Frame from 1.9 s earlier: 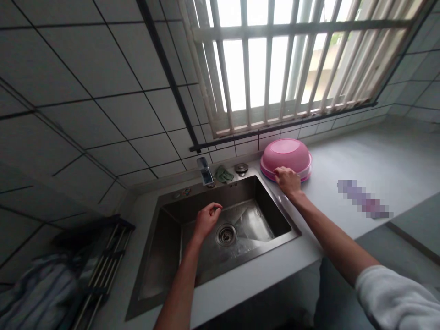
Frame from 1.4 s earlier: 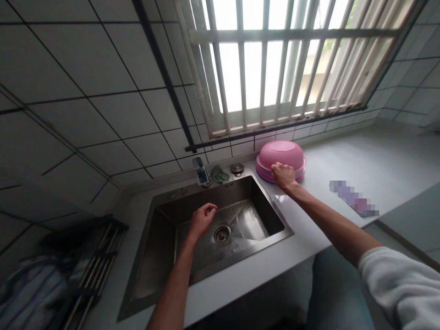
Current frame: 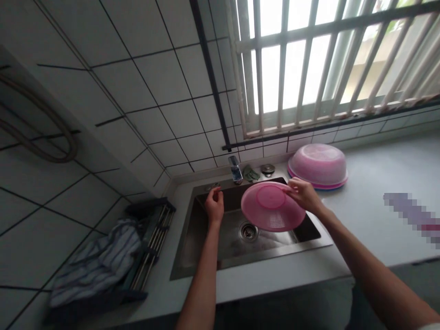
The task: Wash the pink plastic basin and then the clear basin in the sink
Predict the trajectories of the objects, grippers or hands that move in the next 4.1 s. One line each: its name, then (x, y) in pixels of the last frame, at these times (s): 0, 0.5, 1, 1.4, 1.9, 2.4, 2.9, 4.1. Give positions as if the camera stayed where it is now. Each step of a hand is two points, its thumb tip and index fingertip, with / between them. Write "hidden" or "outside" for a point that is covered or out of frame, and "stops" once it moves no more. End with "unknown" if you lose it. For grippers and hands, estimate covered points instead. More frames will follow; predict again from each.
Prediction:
pink plastic basin: (272, 205) (248, 211) (247, 204) (243, 207) (245, 210) (245, 210) (249, 213) (242, 206)
left hand: (220, 192)/(221, 188) (235, 167)/(239, 162) (233, 171)/(233, 159) (229, 202)/(228, 190) (231, 208)/(228, 195) (230, 203)/(232, 194) (234, 210)/(237, 200) (227, 191)/(227, 174)
right hand: (282, 188)/(292, 194) (259, 191)/(257, 193) (258, 190)/(257, 192) (253, 193)/(254, 194) (263, 199)/(260, 200) (264, 201)/(259, 199) (263, 199)/(258, 194) (260, 197)/(256, 191)

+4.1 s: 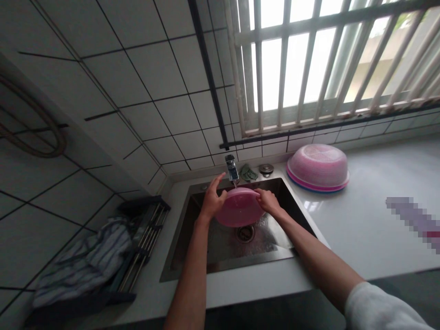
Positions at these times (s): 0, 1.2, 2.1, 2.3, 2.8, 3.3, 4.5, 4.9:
pink plastic basin: (239, 207) hidden (253, 211) (251, 211) (260, 209) (269, 209) (262, 212) (261, 212)
green dishcloth: (247, 172) (246, 173) (238, 220) (244, 213) (245, 218) (251, 215) (247, 211) (245, 218)
right hand: (258, 197)/(254, 192) (250, 183)/(248, 177) (237, 218)/(238, 215) (245, 201)/(246, 203) (238, 215)/(235, 204) (242, 198)/(244, 205) (240, 203)/(241, 205) (238, 214)/(241, 212)

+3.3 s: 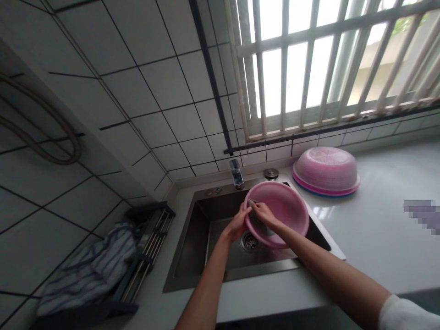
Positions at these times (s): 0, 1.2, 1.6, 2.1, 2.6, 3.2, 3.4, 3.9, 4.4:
pink plastic basin: (276, 214) (269, 217) (268, 218) (266, 217) (267, 218) (265, 218) (269, 219) (272, 220) (268, 219)
green dishcloth: (257, 220) (253, 216) (251, 223) (248, 226) (248, 222) (249, 224) (252, 216) (252, 217) (248, 225)
left hand: (251, 206)/(253, 203) (252, 210)/(249, 201) (249, 204)/(255, 205) (245, 202)/(254, 210) (247, 203)/(255, 212) (245, 204)/(251, 202) (248, 205)/(255, 204) (248, 206)/(254, 205) (247, 206)/(253, 207)
right hand: (248, 203)/(250, 211) (245, 208)/(247, 210) (244, 219)/(247, 217) (238, 223)/(247, 227) (242, 219)/(246, 220) (240, 224)/(245, 225) (245, 205)/(247, 207) (247, 208)/(248, 207) (242, 221)/(243, 218)

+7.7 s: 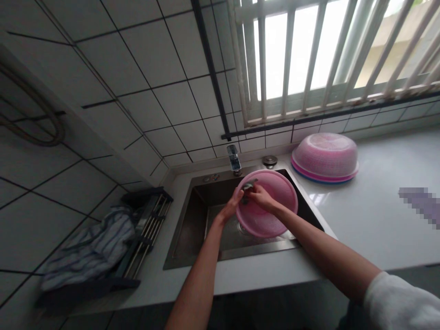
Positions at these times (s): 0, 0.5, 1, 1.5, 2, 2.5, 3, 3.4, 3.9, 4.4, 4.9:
green dishcloth: (247, 192) (250, 191) (251, 190) (255, 188) (250, 191) (251, 191) (250, 195) (248, 201) (246, 204) (244, 207) (245, 202)
right hand: (245, 193)/(245, 192) (245, 191)/(246, 191) (249, 189)/(250, 189) (252, 188)/(252, 187) (248, 192)/(247, 191) (249, 188)/(248, 189) (248, 190)/(248, 191) (244, 195)/(245, 197) unknown

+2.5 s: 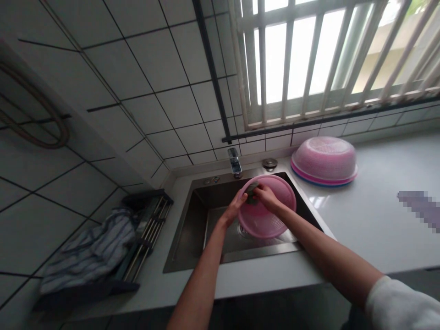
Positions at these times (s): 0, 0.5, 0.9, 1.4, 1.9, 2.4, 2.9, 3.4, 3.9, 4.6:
green dishcloth: (252, 193) (251, 198) (249, 204) (247, 207) (245, 210) (245, 204) (246, 200) (248, 198) stops
right hand: (249, 190)/(249, 191) (248, 193)/(248, 194) (244, 197)/(245, 200) unknown

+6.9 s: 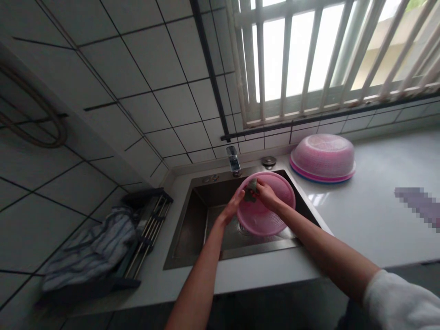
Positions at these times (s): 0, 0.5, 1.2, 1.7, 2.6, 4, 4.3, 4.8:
green dishcloth: (250, 191) (248, 196) (244, 203) (244, 205) (243, 207) (240, 212) (249, 197) (250, 195)
right hand: (249, 186)/(249, 189) (245, 193)/(244, 195) (242, 196)/(242, 198) (243, 199)/(242, 200) (240, 201)/(240, 203) (239, 211)/(241, 213) (244, 194)/(243, 197) (247, 190)/(246, 193)

